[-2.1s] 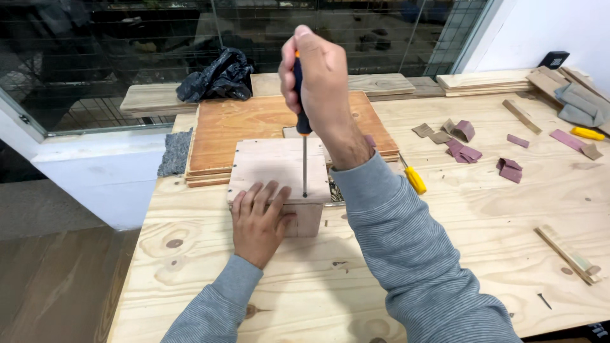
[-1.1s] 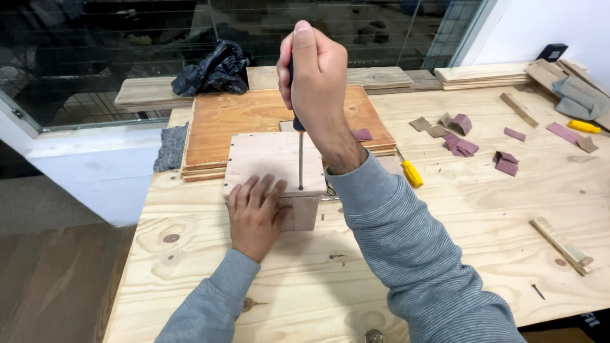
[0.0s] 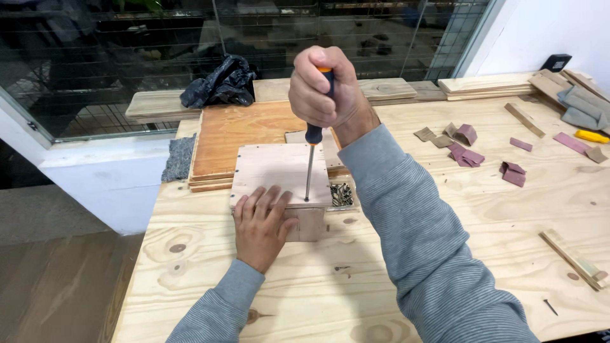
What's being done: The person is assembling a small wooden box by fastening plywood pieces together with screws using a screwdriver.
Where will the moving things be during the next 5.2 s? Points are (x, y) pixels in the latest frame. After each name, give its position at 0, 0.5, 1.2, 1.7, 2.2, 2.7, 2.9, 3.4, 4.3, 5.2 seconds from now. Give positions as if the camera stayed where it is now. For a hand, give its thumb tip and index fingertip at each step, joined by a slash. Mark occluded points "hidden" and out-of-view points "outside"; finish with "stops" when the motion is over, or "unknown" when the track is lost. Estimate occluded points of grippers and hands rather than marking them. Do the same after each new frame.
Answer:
screwdriver with dark blue and orange handle: (315, 130) (309, 123) (294, 128) (294, 121) (315, 128) (316, 123) (313, 127) (304, 122) (310, 125) (296, 138)
right hand: (308, 48)/(319, 81) (311, 35)/(300, 72) (284, 49)/(278, 79) (285, 36)/(271, 74) (309, 52)/(322, 85) (312, 50)/(313, 76) (306, 57)/(319, 82) (292, 41)/(291, 76) (305, 43)/(301, 75) (271, 69)/(283, 98)

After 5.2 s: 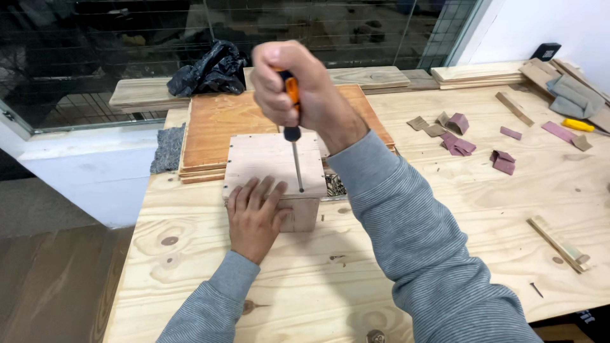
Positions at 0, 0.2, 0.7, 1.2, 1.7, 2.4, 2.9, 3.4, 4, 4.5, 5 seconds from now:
screwdriver with dark blue and orange handle: (292, 126) (307, 118) (309, 119) (318, 115) (411, 154) (398, 179) stops
partly assembled plywood box: (274, 179) (274, 179) (274, 179) (274, 179) (274, 179) (274, 179) (274, 179) (286, 181) (250, 191) (248, 189) (248, 206)
left hand: (292, 206)/(284, 184) (291, 206)/(283, 185) (291, 207)/(284, 185) (290, 207)/(284, 183) (269, 208)/(236, 176) (244, 205)/(223, 187) (234, 208)/(225, 194) (238, 206)/(235, 190) (231, 206)/(228, 188) (239, 212)/(235, 194) (239, 205)/(246, 188)
right hand: (264, 54)/(277, 84) (297, 40)/(307, 70) (301, 29)/(298, 69) (328, 34)/(315, 63) (444, 123)/(445, 126) (431, 175)/(440, 179) (355, 199)/(360, 177) (339, 160)/(323, 160) (312, 190)/(292, 193) (309, 199)/(304, 204) (317, 184)/(302, 188)

